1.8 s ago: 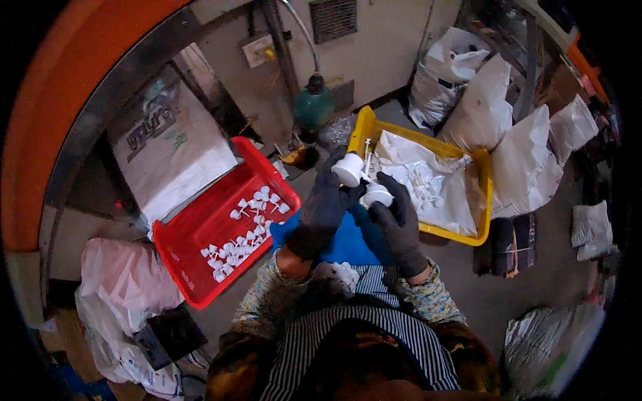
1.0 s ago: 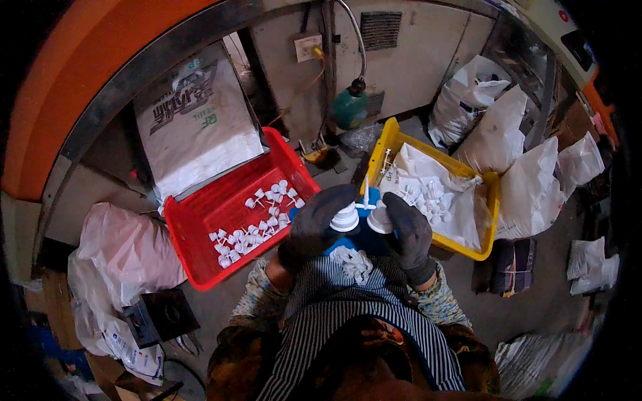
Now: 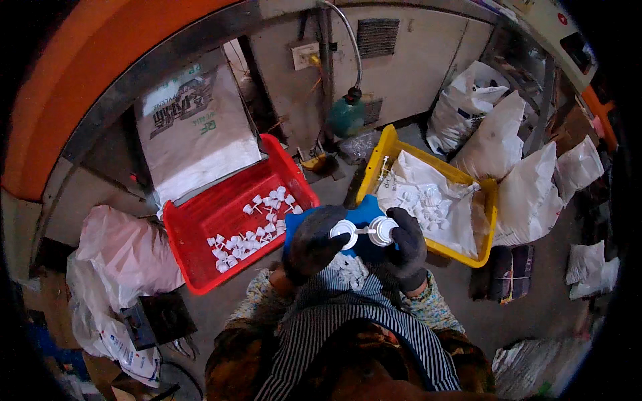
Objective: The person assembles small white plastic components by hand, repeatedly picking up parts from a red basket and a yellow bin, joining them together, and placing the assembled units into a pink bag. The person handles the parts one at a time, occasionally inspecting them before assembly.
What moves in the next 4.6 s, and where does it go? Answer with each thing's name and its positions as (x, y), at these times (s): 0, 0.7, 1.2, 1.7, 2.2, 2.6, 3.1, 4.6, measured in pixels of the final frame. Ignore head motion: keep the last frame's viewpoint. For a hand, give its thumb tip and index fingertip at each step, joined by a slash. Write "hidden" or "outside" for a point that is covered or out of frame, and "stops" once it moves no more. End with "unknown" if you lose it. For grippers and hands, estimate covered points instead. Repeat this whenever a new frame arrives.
pair of white plastic caps on a sprue: (363, 232) (359, 223) (355, 211) hidden hidden hidden hidden hidden
pair of white plastic caps on a sprue: hidden hidden hidden hidden (210, 171) (277, 166) (375, 194) (360, 188)
left hand: (344, 244)/(347, 227) (345, 232)/(345, 216) (351, 222)/(348, 198) (196, 183)/(206, 184) (209, 173)/(204, 173) (293, 177)/(289, 167) (375, 204)/(373, 183) (359, 179)/(353, 178)
right hand: (368, 246)/(390, 225) (372, 237)/(380, 216) (364, 219)/(371, 196) (424, 193)/(434, 182) (408, 201)/(410, 195) (336, 188)/(337, 170) (385, 193)/(387, 180) (419, 206)/(417, 205)

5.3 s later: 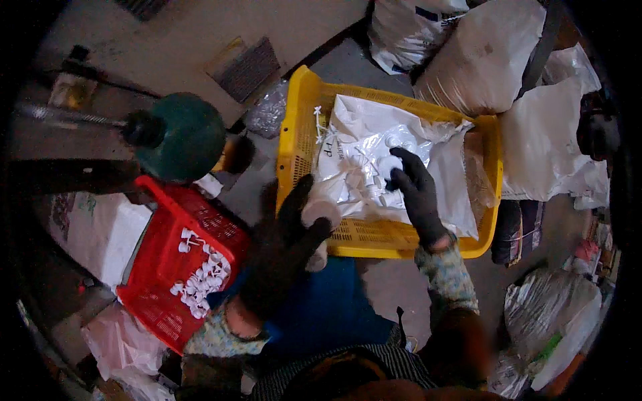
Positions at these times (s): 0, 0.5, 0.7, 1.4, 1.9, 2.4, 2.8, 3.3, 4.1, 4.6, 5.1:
pair of white plastic caps on a sprue: (319, 231) (363, 243) (365, 252) (372, 251) (375, 263) (365, 255) (331, 224) (316, 191) (304, 195) (380, 198) (405, 211)
round white plastic lid: (390, 167) (387, 240) (378, 243) (382, 246) (384, 257) (374, 232) (333, 215) (324, 167) (311, 170) (394, 176) (425, 192)
round white plastic lid: hidden hidden hidden hidden hidden hidden hidden hidden (400, 141) (382, 227) (398, 237)
left hand: (320, 230)/(307, 188) (385, 261)/(374, 200) (384, 260)/(376, 204) (383, 261)/(380, 223) (390, 264)/(388, 232) (367, 230)/(374, 206) (337, 212)/(336, 200) (304, 227)/(302, 203) (303, 223)/(292, 199) (386, 246)/(379, 197) (399, 255)/(399, 216)
right hand: (393, 172)/(392, 153) (398, 241)/(399, 219) (391, 247)/(392, 225) (395, 253)/(382, 208) (397, 264)/(386, 222) (399, 232)/(379, 201) (341, 224)/(332, 198) (337, 177)/(326, 155) (400, 154)/(401, 147) (395, 225)/(393, 213) (409, 234)/(416, 223)

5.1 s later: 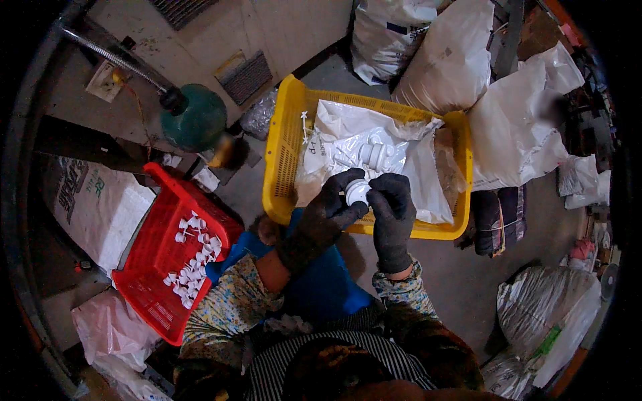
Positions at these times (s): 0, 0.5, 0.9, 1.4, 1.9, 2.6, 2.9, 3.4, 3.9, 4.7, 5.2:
pair of white plastic caps on a sprue: (364, 173) (358, 174) (355, 175) (350, 168) (346, 172) (326, 206) (300, 212) (381, 169) hidden hidden hidden
round white plastic lid: (379, 156) (375, 157) (373, 157) (364, 152) (363, 157) hidden hidden hidden hidden hidden hidden
round white plastic lid: (360, 195) (346, 196) (342, 195) (338, 186) (330, 190) (325, 189) (301, 200) hidden hidden hidden hidden
left hand: (362, 212)/(360, 178) (349, 206)/(349, 178) (343, 203)/(347, 181) (335, 189)/(336, 172) (334, 196)/(331, 173) (325, 197)/(328, 166) (301, 205)/(307, 188) (148, 258)/(141, 248) (158, 298)/(155, 294) (162, 288)/(161, 281) (128, 262)/(134, 251)
right hand: (370, 194)/(374, 183) (356, 196)/(354, 176) (351, 199)/(353, 177) (344, 194)/(341, 172) (348, 191)/(341, 177) (335, 201)/(334, 170) (306, 208)/(304, 187) (376, 177)/(376, 167) (357, 194)/(352, 183) (369, 179)/(367, 176) (331, 228)/(331, 222)

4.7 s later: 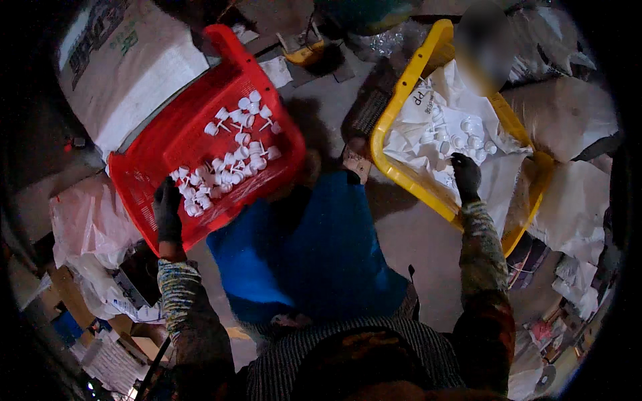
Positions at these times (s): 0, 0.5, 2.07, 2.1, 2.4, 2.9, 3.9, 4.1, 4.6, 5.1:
pair of white plastic caps on a sprue: hidden hidden (233, 209) (247, 223) (273, 259) (281, 258) (279, 278) (340, 279) (438, 279) (433, 211)
round white plastic lid: hidden hidden (278, 253) (286, 258) (312, 280) (307, 290) (319, 287) (374, 281) (436, 284) (432, 218)
left hand: (169, 188)/(170, 178) (133, 146)/(146, 133) (277, 265)/(245, 238) (287, 276)/(257, 250) (317, 319)/(292, 262) (314, 310)/(290, 276) (336, 290)/(340, 264) (383, 307)/(390, 270) (403, 272)/(425, 240) (421, 218)/(422, 182)
right hand: (455, 160)/(453, 156) (427, 199)/(424, 191) (288, 262)/(292, 235) (297, 267)/(302, 242) (335, 289)/(344, 275) (326, 304)/(335, 256) (331, 321)/(332, 277) (378, 305)/(390, 265) (429, 331)/(461, 289) (430, 230)/(453, 189)

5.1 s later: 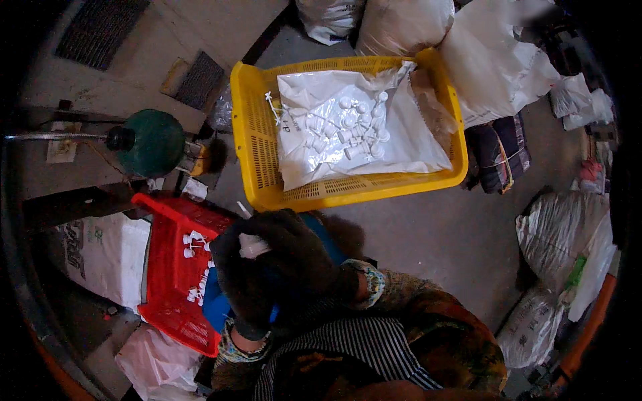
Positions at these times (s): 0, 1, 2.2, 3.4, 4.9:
pair of white plastic caps on a sprue: (253, 244) (247, 195) (254, 228) (217, 237) (182, 308)
left hand: (246, 254)/(240, 230) (237, 202)/(235, 183) (230, 224)/(230, 211) (213, 246)/(206, 233) (185, 319)/(184, 306)
right hand: (257, 257)/(247, 224) (250, 200)/(241, 180) (368, 133)/(368, 128) (245, 238)/(227, 230) (211, 212)/(206, 206)

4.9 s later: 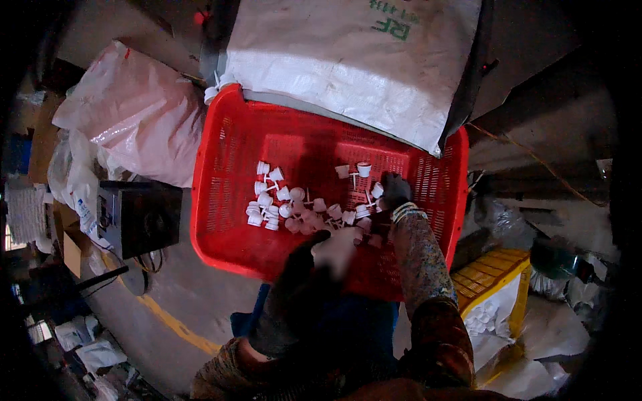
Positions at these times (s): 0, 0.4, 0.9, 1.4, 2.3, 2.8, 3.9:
pair of white plastic caps on a sprue: (334, 251) (348, 253) (421, 348) outside outside outside outside
white plastic cap piece: (379, 190) (391, 187) (457, 362) outside outside outside outside
left hand: (323, 268)/(325, 241) (344, 277)/(341, 241) (409, 342)/(432, 341) outside outside outside/(402, 398) outside/(430, 398)
right hand: (384, 185)/(388, 177) (403, 188)/(399, 179) (465, 371)/(479, 351) outside outside outside outside

